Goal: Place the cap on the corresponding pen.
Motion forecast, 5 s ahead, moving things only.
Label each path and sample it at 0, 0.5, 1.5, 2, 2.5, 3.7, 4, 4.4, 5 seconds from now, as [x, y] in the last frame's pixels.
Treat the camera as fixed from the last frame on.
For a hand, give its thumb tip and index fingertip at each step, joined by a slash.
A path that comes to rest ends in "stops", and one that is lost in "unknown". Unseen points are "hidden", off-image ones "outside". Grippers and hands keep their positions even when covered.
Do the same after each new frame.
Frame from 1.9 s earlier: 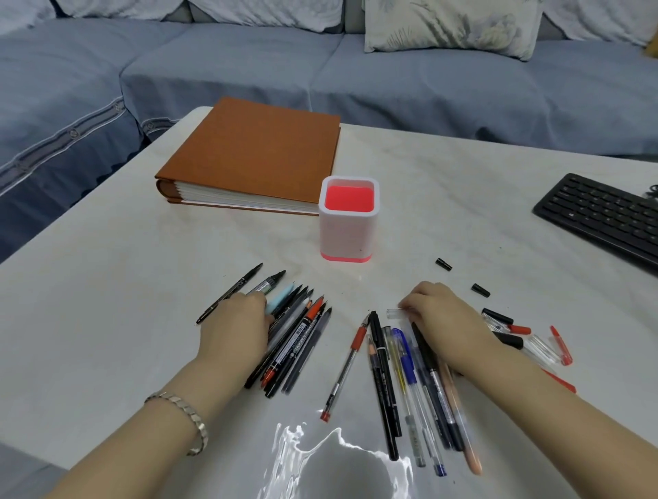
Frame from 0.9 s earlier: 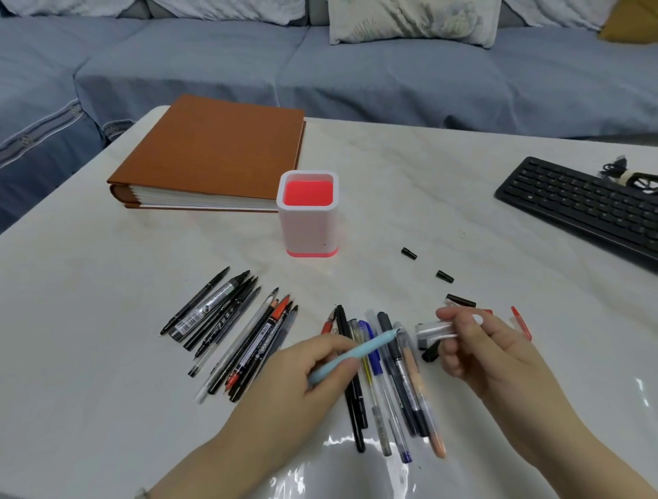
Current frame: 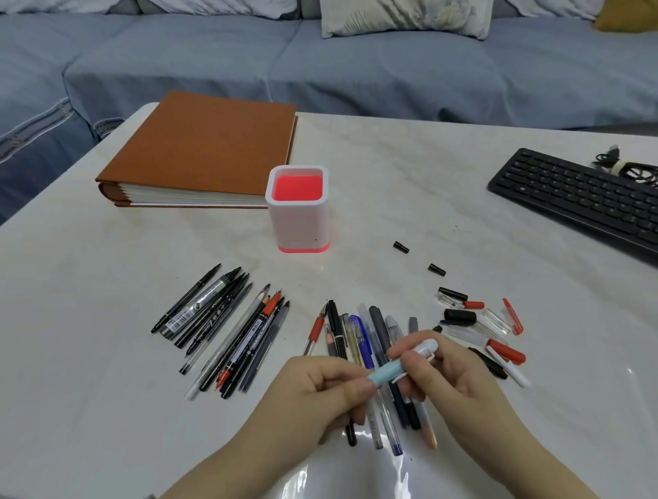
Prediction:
light blue pen: [380, 377] [403, 365] [389, 388] stops
clear cap with white clip: [419, 353] [410, 308] [350, 313] stops
clear pen with red grip: [315, 332] [311, 341] [382, 341] [393, 347] [398, 360] [403, 385] [380, 376] [403, 387] [403, 387]
clear cap with red clip: [511, 316] [511, 316] [506, 314] [503, 313] [462, 330] [382, 319] [361, 314] stops
red double-ended marker: [250, 340] [250, 340] [250, 340] [250, 340] [250, 340] [267, 309] [268, 317] [304, 318] [363, 357]
large red marker cap: [506, 351] [506, 351] [506, 351] [506, 351] [506, 351] [506, 351] [506, 351] [507, 345] [509, 335]
left hand: [370, 381]/[388, 387] [313, 340]/[312, 323] [369, 337]/[383, 340] [371, 349]/[389, 346] [374, 361]/[393, 359] [258, 335]/[264, 328] [256, 331]/[256, 326] [302, 320]/[302, 319] [377, 355]/[382, 356]
right hand: [394, 354]/[384, 367] [390, 311]/[399, 276] [515, 311]/[500, 303] [482, 305]/[473, 303] [447, 324]/[436, 319] [373, 333]/[375, 321] [368, 340]/[363, 327] [459, 340]/[445, 335] [493, 332]/[503, 339]

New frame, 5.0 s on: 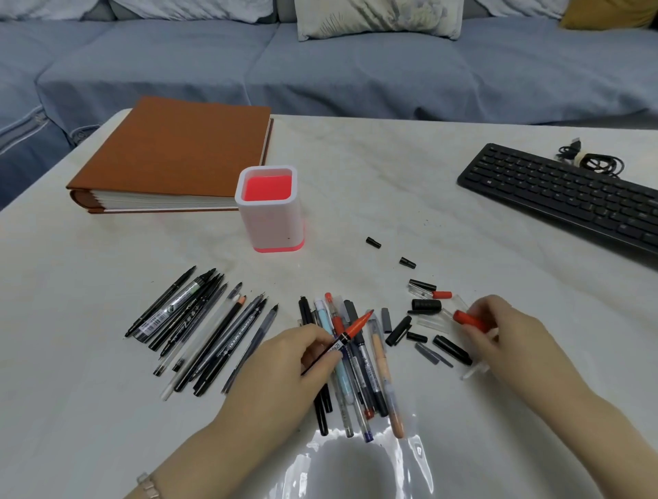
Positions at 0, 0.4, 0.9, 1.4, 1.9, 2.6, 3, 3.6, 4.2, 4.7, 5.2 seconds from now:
red double-ended marker: [331, 349] [346, 350] [343, 353] [354, 355] [375, 353] [316, 317] [320, 314] [339, 326] [335, 350] [344, 361] [389, 318]
large red marker cap: [471, 321] [435, 318] [412, 327] [396, 339] [396, 344] [267, 294] [268, 300] [280, 321] [281, 358] [293, 360] [371, 285]
small red marker cap: [442, 294] [442, 294] [442, 294] [442, 294] [442, 294] [440, 292] [409, 334] [402, 330] [393, 342] [387, 362] [383, 371]
dark gray translucent pen: [251, 348] [251, 348] [251, 348] [251, 348] [251, 348] [251, 348] [251, 348] [251, 348] [251, 348] [251, 348] [267, 323]
left hand: [342, 345]/[347, 346] [359, 352]/[360, 357] [362, 361]/[368, 359] [360, 355]/[372, 334] [375, 348]/[380, 360] [306, 299]/[264, 257] [308, 299]/[268, 263] [328, 323]/[297, 298] [332, 364]/[331, 351] [344, 368]/[339, 353] [272, 338]/[270, 310]
right hand: [457, 319]/[465, 325] [425, 325]/[418, 315] [418, 330]/[394, 319] [392, 338]/[376, 339] [405, 325]/[387, 337] [440, 287]/[438, 291] [393, 338]/[388, 331] [386, 335]/[381, 333] [388, 337]/[379, 348] [369, 363]/[368, 363] [397, 339]/[390, 340]

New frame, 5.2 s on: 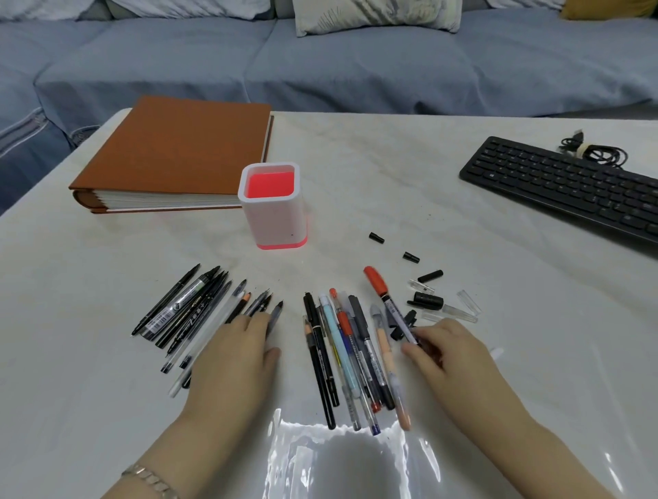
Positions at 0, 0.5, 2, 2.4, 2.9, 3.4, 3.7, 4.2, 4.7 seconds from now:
red double-ended marker: [395, 312] [370, 331] stops
large red marker cap: [375, 280] [361, 290] stops
dark gray translucent pen: [273, 319] [288, 321] [366, 347] [360, 355] [312, 343] [291, 359] [289, 369] [318, 369] [318, 369]
frosted translucent pen cap: hidden hidden [419, 331] [393, 347] [357, 323] [303, 285] [298, 301] [315, 308] [315, 308]
black double-ended marker: [264, 303] [264, 303] [264, 303] [264, 303] [264, 303] [248, 321] [257, 325] [299, 327] [339, 333]
small black marker cap: [422, 331] [422, 331] [422, 331] [422, 331] [422, 331] [422, 331] [422, 331] [422, 331] [414, 307]
left hand: [278, 334]/[276, 307] [278, 326]/[291, 312] [363, 359]/[381, 337] [359, 369]/[371, 344] [322, 361]/[323, 364] [237, 339]/[240, 342] [245, 358]/[244, 354] [299, 329]/[310, 328] [340, 338]/[349, 338]
right hand: [403, 333]/[396, 335] [436, 303]/[431, 293] [402, 331]/[387, 337] [393, 352]/[369, 345] [342, 345]/[341, 336] [317, 289]/[309, 263] [306, 322]/[310, 332] [409, 324]/[415, 314] [411, 311]/[404, 308]

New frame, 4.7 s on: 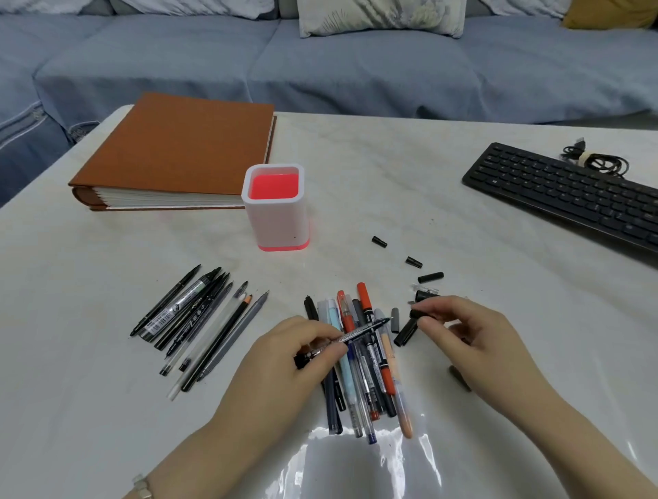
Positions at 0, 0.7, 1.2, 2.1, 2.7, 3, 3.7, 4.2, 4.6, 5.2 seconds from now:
black double-ended marker: [344, 340] [374, 349] [378, 367] [366, 322] stops
small black marker cap: [419, 314] [414, 336] [417, 364] [386, 357] [376, 359] stops
gray double-ended pen: [234, 334] [234, 334] [234, 334] [260, 318] [311, 323] [331, 330] [367, 332] [289, 306] [307, 319] [333, 333]
small gray pen cap: [395, 320] [395, 320] [395, 320] [395, 320] [395, 316] [395, 303] [412, 312] [436, 307] [405, 341] [393, 348]
left hand: [345, 344]/[355, 344] [371, 358]/[377, 350] [375, 372]/[377, 349] [253, 330]/[253, 344] [306, 333]/[320, 331] [328, 336]/[341, 334] [353, 336]/[377, 338] [289, 300]/[298, 293] [299, 312]/[304, 306] [326, 329]/[334, 323]
right hand: [416, 317]/[410, 315] [411, 342]/[386, 331] [398, 378]/[372, 347] [375, 348]/[374, 342] [393, 306]/[389, 299] [398, 292]/[388, 283] [403, 317]/[395, 307] [443, 303]/[442, 285] [400, 346]/[400, 335] [388, 358]/[389, 342]

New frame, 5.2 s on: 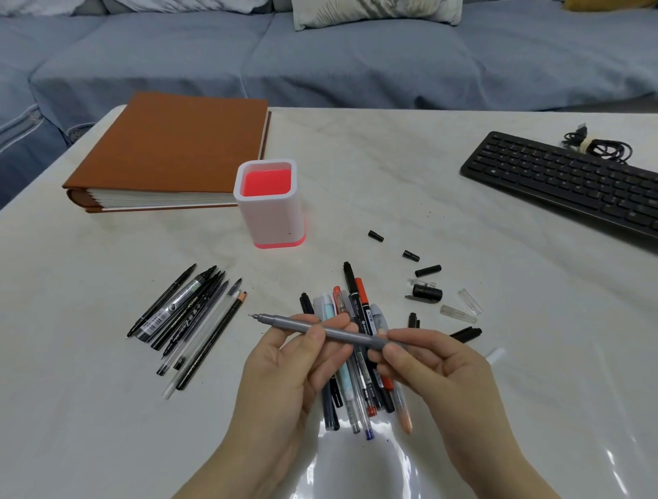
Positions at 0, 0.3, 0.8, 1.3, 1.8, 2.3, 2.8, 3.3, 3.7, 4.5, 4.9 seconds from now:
gray double-ended pen: [319, 330] [324, 334] [347, 303] [368, 341] [380, 363] [357, 369] [359, 370] [345, 349] [329, 343] [341, 346] [341, 346]
small gray pen cap: [387, 344] [387, 349] hidden hidden hidden hidden hidden [320, 398] hidden hidden hidden
gray pen cap with clip: hidden hidden [471, 377] [441, 346] [416, 304] [417, 313] [395, 337] [388, 290] [332, 286] [329, 295] [329, 295]
black pencil with orange tip: [212, 341] [212, 341] [212, 341] [212, 341] [212, 341] [212, 341] [212, 341] [212, 341] [232, 322] [305, 312] [332, 338]
clear pencil cap: [459, 314] [459, 314] [459, 314] [459, 314] [459, 314] [459, 314] [459, 314] [459, 314] [459, 314] [456, 316] [433, 308]
left hand: [318, 326]/[326, 319] [321, 328]/[331, 320] [331, 306]/[356, 321] [344, 341]/[359, 336] [360, 359]/[386, 356] [359, 363]/[378, 343] [357, 369]/[385, 365] [300, 326]/[314, 324] [217, 349]/[220, 344] [303, 316]/[299, 326] [329, 340]/[336, 344]
right hand: [381, 354]/[381, 338] [377, 357]/[374, 345] [452, 355]/[445, 346] [434, 345]/[442, 352] [426, 299]/[423, 289] [426, 307]/[423, 301] [399, 331]/[395, 323] [369, 306]/[384, 261] [330, 305]/[323, 289] [447, 309]/[449, 305] [413, 307]/[409, 304]

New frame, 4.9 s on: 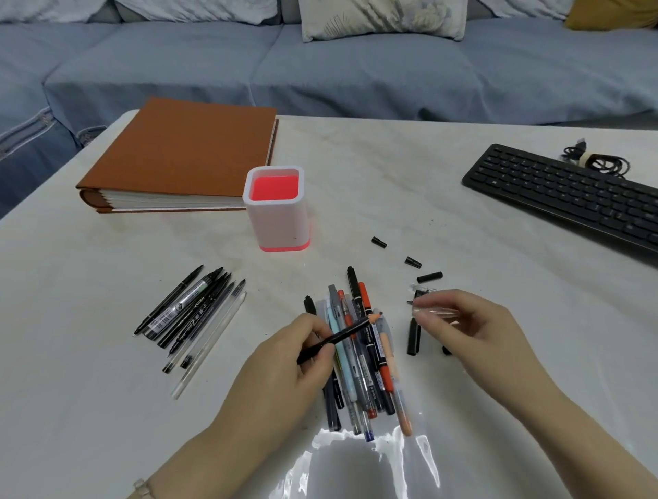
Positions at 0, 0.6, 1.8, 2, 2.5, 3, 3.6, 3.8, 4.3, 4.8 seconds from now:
black pencil with orange tip: [337, 337] [351, 356] [362, 345] stops
clear pencil cap: [435, 312] [404, 339] [351, 299] stops
white translucent pen: [210, 345] [210, 345] [287, 312] [328, 314] [348, 328] [362, 345] [369, 351] [371, 348] [371, 347] [354, 351]
white pen cap with clip: hidden hidden hidden hidden [473, 334] [440, 326] [424, 333] [413, 332] [406, 290] [340, 299]
clear pen with black ends: [214, 324] [214, 324] [214, 324] [214, 324] [214, 324] [214, 324] [214, 324] [214, 324] [214, 324] [233, 314]
left hand: [333, 340]/[340, 344] [351, 359]/[361, 363] [279, 317]/[286, 309] [318, 315]/[326, 308] [339, 331]/[354, 332] [360, 352]/[372, 353] [363, 363]/[371, 348] [365, 360]/[378, 349] [248, 330]/[251, 320] [226, 341]/[227, 327]
right hand: [415, 311]/[411, 307] [379, 345]/[372, 337] [440, 304]/[427, 291] [457, 345]/[453, 335] [460, 330]/[451, 331] [426, 326]/[420, 320] [405, 341]/[401, 333] [384, 341]/[389, 334] [390, 299]/[371, 293] [353, 295]/[356, 273]

